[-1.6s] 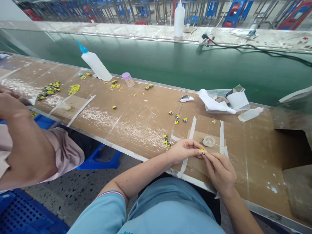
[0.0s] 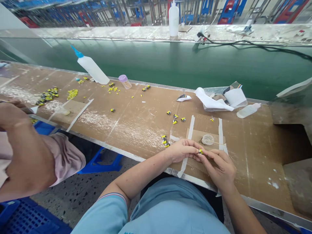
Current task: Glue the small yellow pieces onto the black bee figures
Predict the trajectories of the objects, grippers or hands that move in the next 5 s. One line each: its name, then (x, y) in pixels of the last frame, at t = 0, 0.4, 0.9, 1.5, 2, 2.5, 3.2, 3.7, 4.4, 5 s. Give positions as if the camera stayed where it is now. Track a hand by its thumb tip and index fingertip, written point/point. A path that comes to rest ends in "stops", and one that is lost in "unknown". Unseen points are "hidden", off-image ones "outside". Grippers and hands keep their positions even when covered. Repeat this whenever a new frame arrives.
black and yellow bee figure: (200, 151) (201, 152) (191, 135) (175, 116) stops
black and yellow bee figure: (164, 137) (164, 137) (164, 137) (163, 140) (164, 134) (199, 144) stops
thin wooden glue stick: (214, 142) (214, 142) (214, 142) (214, 142) (214, 142) (215, 143) (210, 146) (208, 146) (216, 144) (213, 145)
left hand: (202, 153)/(203, 151) (202, 152)/(203, 152) (192, 139)/(194, 136) (162, 136)/(169, 138) (163, 136)/(169, 135) (203, 149)/(201, 143) (201, 147)/(199, 141) (200, 147)/(198, 142) stops
right hand: (202, 154)/(201, 152) (202, 154)/(202, 153) (215, 155)/(215, 151) (215, 153)/(214, 152) (217, 150)/(220, 149) (219, 146)/(215, 143) (221, 149)/(217, 149) (214, 149)/(210, 148) (224, 146)/(221, 146) (226, 148)/(222, 148)

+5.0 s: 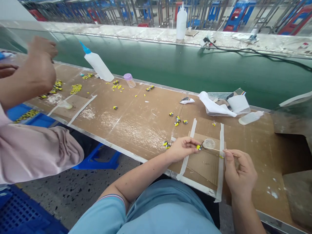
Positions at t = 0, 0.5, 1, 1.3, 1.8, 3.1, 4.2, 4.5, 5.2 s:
black and yellow bee figure: (199, 147) (198, 147) (199, 146) (199, 146) (199, 147) (202, 153) stops
small yellow piece: (221, 157) (221, 157) (221, 157) (221, 157) (221, 158) (205, 157) (202, 155) hidden hidden
left hand: (202, 153)/(199, 146) (202, 153)/(199, 145) (202, 152)/(199, 145) (201, 150)/(199, 145) (202, 152)/(199, 147) (204, 155)/(204, 152) (204, 158)/(203, 153) (204, 159)/(204, 155) (205, 155)/(203, 152)
right hand: (228, 153)/(223, 154) (221, 154)/(217, 154) (221, 153)/(217, 153) (228, 154)/(223, 154) (222, 156)/(222, 157) (207, 159)/(206, 160) (206, 160)/(204, 157) (207, 161)/(203, 158) (205, 160)/(203, 154)

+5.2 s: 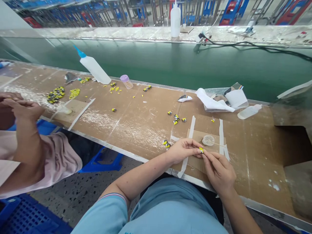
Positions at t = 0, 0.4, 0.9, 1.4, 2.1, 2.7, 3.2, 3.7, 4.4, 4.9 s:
black and yellow bee figure: (201, 150) (201, 151) (201, 152) (202, 153) (201, 153) (202, 154) (202, 154) (178, 129) (168, 120) (168, 120)
left hand: (204, 152)/(202, 149) (204, 153)/(202, 151) (204, 153)/(206, 153) (202, 153)/(205, 153) (202, 154)/(204, 154) (202, 154)/(204, 154) (202, 153)/(205, 154) (180, 132)/(181, 130) (165, 144)/(171, 145) (164, 137)/(166, 138)
right hand: (205, 156)/(202, 151) (206, 158)/(201, 153) (203, 157)/(201, 152) (204, 155)/(202, 152) (203, 156)/(202, 154) (203, 156)/(202, 154) (203, 157)/(202, 154) (207, 158)/(207, 155) (212, 156)/(211, 152) (215, 155)/(214, 152)

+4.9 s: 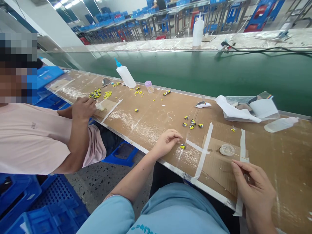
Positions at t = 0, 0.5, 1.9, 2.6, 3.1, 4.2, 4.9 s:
black and yellow bee figure: (178, 140) (206, 145) (214, 146) (217, 151) stops
thin wooden glue stick: (236, 155) (235, 154) (234, 153) (238, 153) (229, 155) (236, 154) (228, 156)
left hand: (181, 139)/(182, 140) (206, 147)/(206, 143) (216, 146)/(213, 145) (219, 153)/(215, 149) stops
right hand: (234, 165)/(233, 163) (241, 158)/(245, 153) (242, 156)/(237, 155) (249, 157)/(244, 157) (242, 159)/(238, 160) (243, 157)/(240, 157) (242, 160)/(238, 160)

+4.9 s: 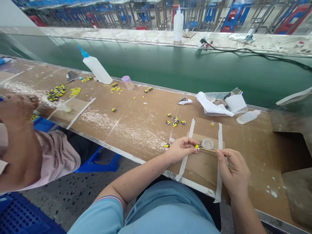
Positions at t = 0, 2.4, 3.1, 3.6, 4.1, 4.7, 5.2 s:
thin wooden glue stick: (209, 150) (214, 146) stops
left hand: (200, 150)/(197, 145) (197, 156)/(196, 147) (199, 153)/(197, 145) stops

